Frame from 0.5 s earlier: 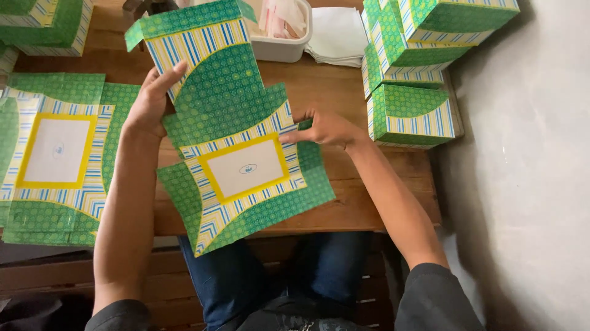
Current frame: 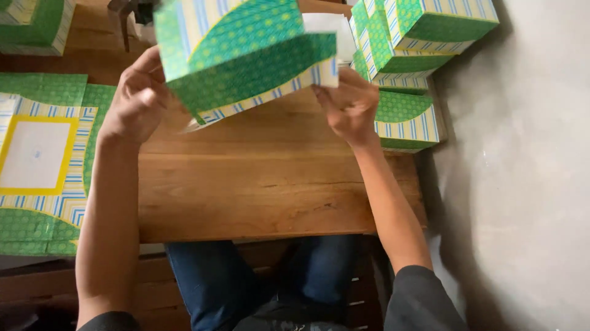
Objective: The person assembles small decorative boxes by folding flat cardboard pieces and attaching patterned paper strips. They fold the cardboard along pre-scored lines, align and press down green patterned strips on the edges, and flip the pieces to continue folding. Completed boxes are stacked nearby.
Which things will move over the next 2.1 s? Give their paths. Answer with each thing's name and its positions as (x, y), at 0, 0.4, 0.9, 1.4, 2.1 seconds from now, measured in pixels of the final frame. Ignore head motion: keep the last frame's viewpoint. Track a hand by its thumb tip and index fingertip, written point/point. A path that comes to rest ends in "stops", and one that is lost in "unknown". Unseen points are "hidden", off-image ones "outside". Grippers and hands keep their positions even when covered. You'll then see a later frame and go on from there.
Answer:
green patterned cardboard box blank: (244, 69) (247, 127) (278, 124) (270, 125) (248, 104)
left hand: (163, 94)/(181, 47) (126, 201)/(192, 150) (140, 85)/(181, 56) (213, 85)/(210, 68) (225, 105)/(210, 65)
right hand: (313, 84)/(313, 82) (297, 110)/(297, 103) (297, 119)/(293, 125) (302, 113)/(303, 113) (299, 110)/(293, 82)

